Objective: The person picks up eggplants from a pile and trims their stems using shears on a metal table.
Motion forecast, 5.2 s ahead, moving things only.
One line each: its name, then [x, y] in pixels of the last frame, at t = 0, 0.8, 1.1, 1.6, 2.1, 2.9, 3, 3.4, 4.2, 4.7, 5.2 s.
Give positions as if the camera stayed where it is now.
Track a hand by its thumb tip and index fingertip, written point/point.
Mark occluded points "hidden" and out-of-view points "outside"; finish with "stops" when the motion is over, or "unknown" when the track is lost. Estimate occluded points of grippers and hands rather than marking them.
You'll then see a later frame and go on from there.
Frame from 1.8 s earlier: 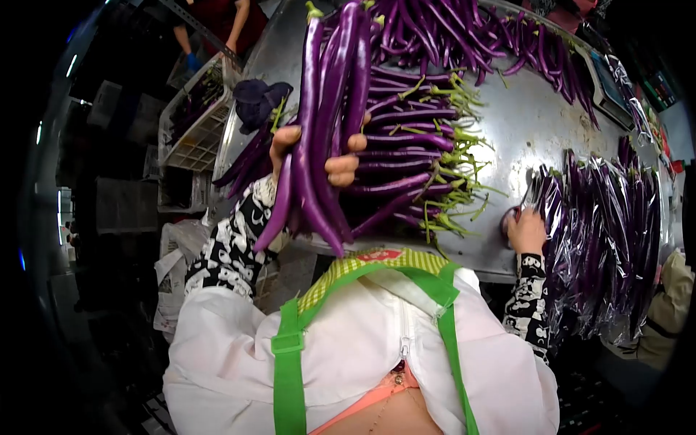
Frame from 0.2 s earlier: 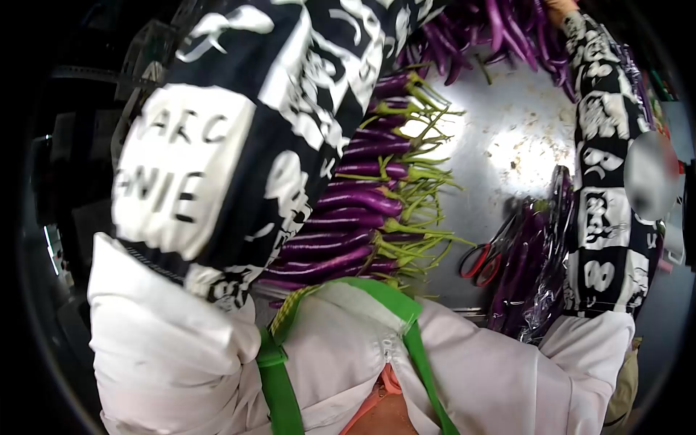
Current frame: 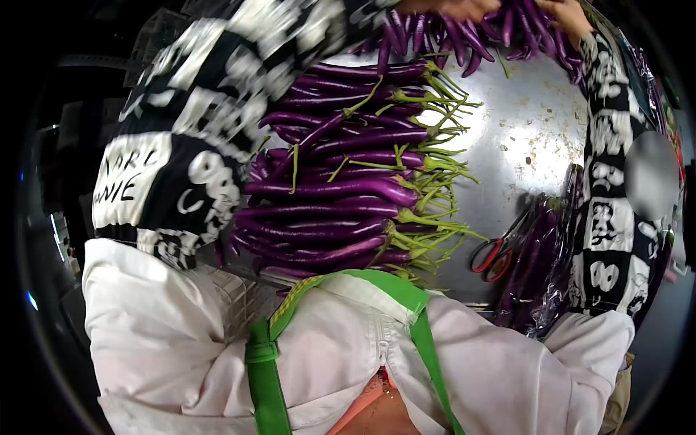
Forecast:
red-handled shears: [499, 248] [499, 248] [499, 248] [499, 248] [499, 248] [495, 257] [496, 259] [496, 261] [491, 312] [423, 339] [416, 343]
single long eggplant: [318, 133] [298, 159] [213, 182] [208, 300] stops
bunch of purple eggplants: hidden hidden hidden [340, 175] [342, 192] [327, 184] [326, 180] [319, 196] [238, 263] [264, 279] [269, 273]
left hand: outside [293, 170]/[296, 146] [236, 154]/[235, 129] [323, 216]/[319, 157] [306, 236]/[319, 174] [301, 224]/[333, 188] [297, 218]/[330, 183] [290, 226]/[326, 196] [235, 331]/[263, 272] [252, 344]/[270, 287] [260, 326]/[270, 256]
right hand: outside [484, 247]/[499, 241] [485, 258]/[499, 249] [487, 255]/[503, 248] [487, 251]/[504, 246] [481, 265]/[505, 257] [485, 268]/[505, 256] [487, 268]/[502, 259] [480, 317]/[475, 300] [400, 333]/[413, 302] [408, 336]/[394, 326]

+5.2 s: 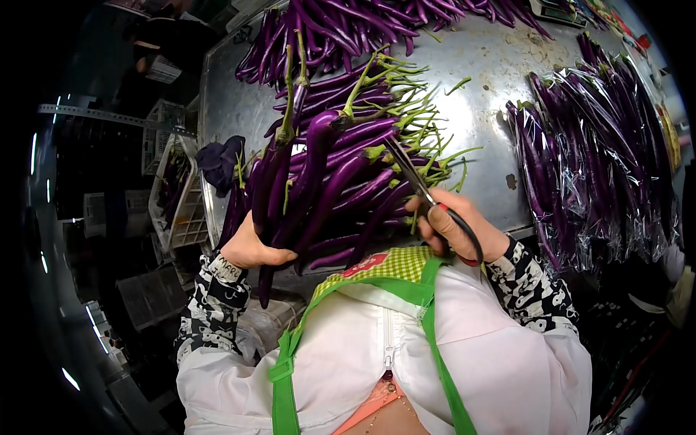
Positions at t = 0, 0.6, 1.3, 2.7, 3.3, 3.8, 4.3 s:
red-handled shears: [431, 202] [430, 190] [440, 158] [407, 201] [440, 186] [502, 173] [502, 173]
bunch of purple eggplants: [294, 196] [301, 203] [321, 209] [313, 202] [314, 194] [286, 134] [345, 135]
left hand: [293, 259]/[295, 194] [295, 264]/[300, 210] [294, 280]/[312, 237] [303, 260]/[313, 213] [299, 252]/[303, 213] [300, 176]/[317, 154] [326, 114]/[336, 122]
right hand: [424, 207]/[412, 212] [421, 202]/[414, 196] [426, 174]/[440, 155] [401, 211]/[389, 176] [421, 192]/[417, 166] [441, 170]/[455, 133] [361, 160]/[364, 135]

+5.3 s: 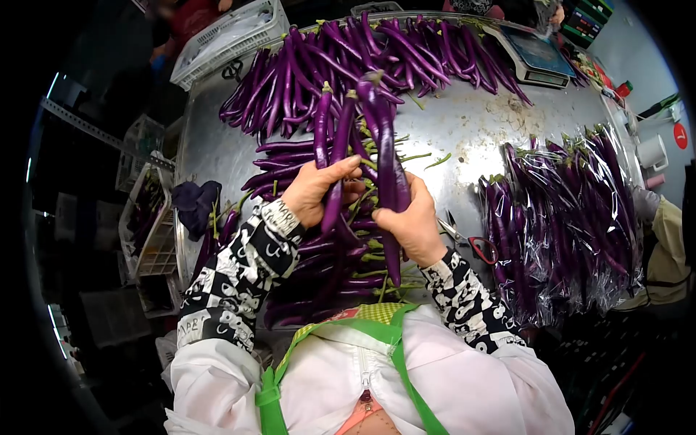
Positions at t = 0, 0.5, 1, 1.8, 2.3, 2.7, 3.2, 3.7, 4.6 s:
red-handled shears: [465, 240] [465, 240] [465, 240] [465, 240] [465, 240] [456, 240] [458, 249] [459, 253] [458, 262]
bunch of purple eggplants: [359, 163] [382, 164] [391, 165] [415, 67] hidden hidden hidden hidden hidden
bunch of purple eggplants: hidden hidden hidden hidden [305, 159] [320, 147] [317, 162] [320, 187] [313, 193]
left hand: [354, 157]/[356, 165] [349, 153]/[347, 158] [370, 156]/[369, 152] [353, 63]/[353, 57] [279, 206]/[272, 176] [312, 171]/[303, 142] [312, 189]/[310, 174] [313, 230]/[299, 191] [297, 225]/[296, 198]
right hand: [377, 208]/[387, 172] [414, 184]/[442, 168] [425, 183]/[403, 169] [403, 49]/[400, 32] [421, 88]/[425, 74] [456, 247]/[469, 231] [459, 265]/[473, 247] [455, 269]/[470, 252] [445, 270]/[454, 257]

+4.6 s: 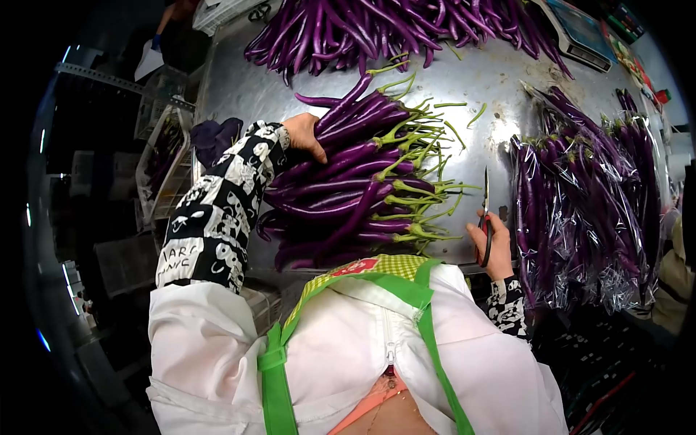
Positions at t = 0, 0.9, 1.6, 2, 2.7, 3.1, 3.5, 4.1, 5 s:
red-handled shears: [485, 220] [470, 220] [433, 202] [446, 204] [436, 196] [423, 200] [424, 191] stops
bunch of purple eggplants: [339, 128] [297, 118] [296, 183] [295, 186] [307, 201] [308, 205] [309, 206] [314, 215] [303, 207]
left hand: [320, 160]/[321, 133] [267, 175]/[295, 134] [266, 264]/[297, 218] [264, 265]/[294, 228] [271, 272]/[296, 221] [271, 275]/[299, 228] [265, 285]/[303, 230] [268, 291]/[308, 243] [270, 278]/[301, 232]
right hand: [471, 225]/[481, 214] [453, 232]/[459, 215] [425, 214]/[422, 173] [442, 211]/[423, 197] [437, 194]/[431, 178] [424, 198]/[420, 189] [421, 199]/[424, 187] [420, 191]/[417, 179] [428, 201]/[416, 192]

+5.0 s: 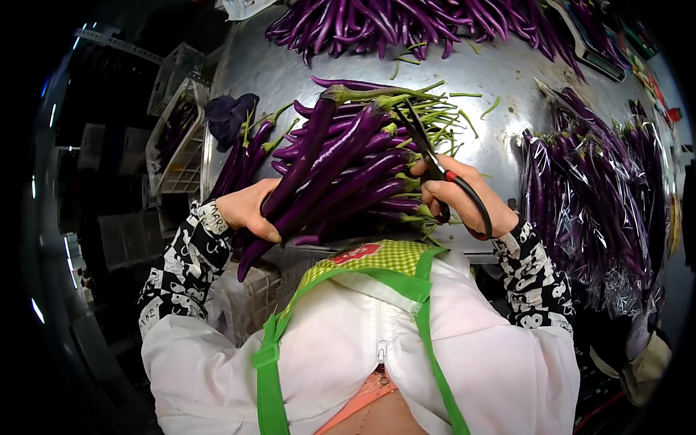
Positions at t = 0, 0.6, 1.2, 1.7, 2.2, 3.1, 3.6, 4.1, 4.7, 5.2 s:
red-handled shears: [440, 172] [446, 175] [421, 141] [500, 179] [499, 161] [499, 161] [495, 178] [493, 192] [497, 205] [504, 195]
bunch of purple eggplants: [315, 174] [313, 159] [335, 159] [309, 84] [433, 42] hidden hidden hidden hidden hidden
bunch of purple eggplants: hidden hidden hidden hidden hidden [363, 104] [349, 119] [349, 127] [349, 133] [332, 112]
left hand: [275, 244]/[311, 201] [283, 228]/[312, 191] [305, 229]/[326, 178] [289, 141]/[332, 122] [447, 66]/[442, 56] [341, 89]/[350, 73] [329, 114]/[345, 106] [333, 147]/[340, 127] [326, 160]/[331, 134] [295, 143]/[316, 123]
right hand: [442, 177]/[430, 170] [439, 177]/[435, 161] [422, 133]/[412, 115] [499, 189]/[508, 185] [415, 90]/[433, 45] outside [498, 183]/[517, 173] [486, 213]/[505, 196] [483, 213]/[496, 205] [489, 199]/[494, 190]

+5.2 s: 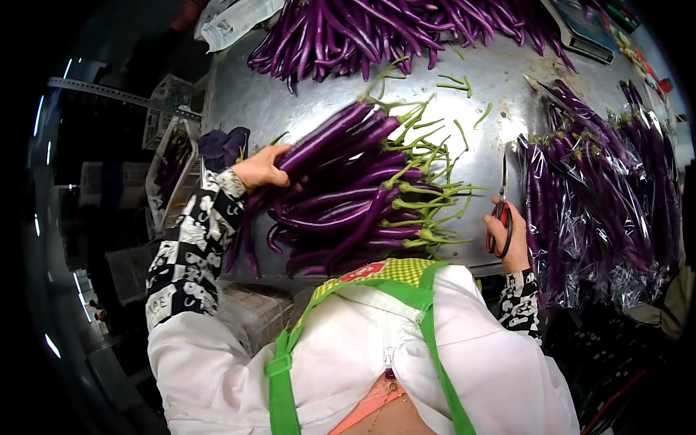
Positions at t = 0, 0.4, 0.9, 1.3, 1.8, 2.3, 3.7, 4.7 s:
red-handled shears: [501, 210] [485, 218] [472, 203] [479, 220] [457, 226] [452, 228] [490, 203] [477, 182]
bunch of purple eggplants: [321, 147] [310, 157] [319, 177] [327, 189] [323, 194] [317, 200] [280, 138] outside
left hand: [288, 183]/[307, 159] [290, 197]/[307, 174] [273, 252]/[300, 215] [283, 259]/[301, 222] [284, 264]/[295, 223] [279, 264]/[289, 222] [277, 181]/[297, 160] [378, 54]/[361, 38]
right hand: [488, 214]/[492, 203] [469, 226]/[474, 205] [455, 204]/[452, 169] [461, 217]/[457, 186] [447, 227]/[435, 221] [438, 232]/[430, 216] [489, 215]/[502, 204] [384, 40]/[394, 20]

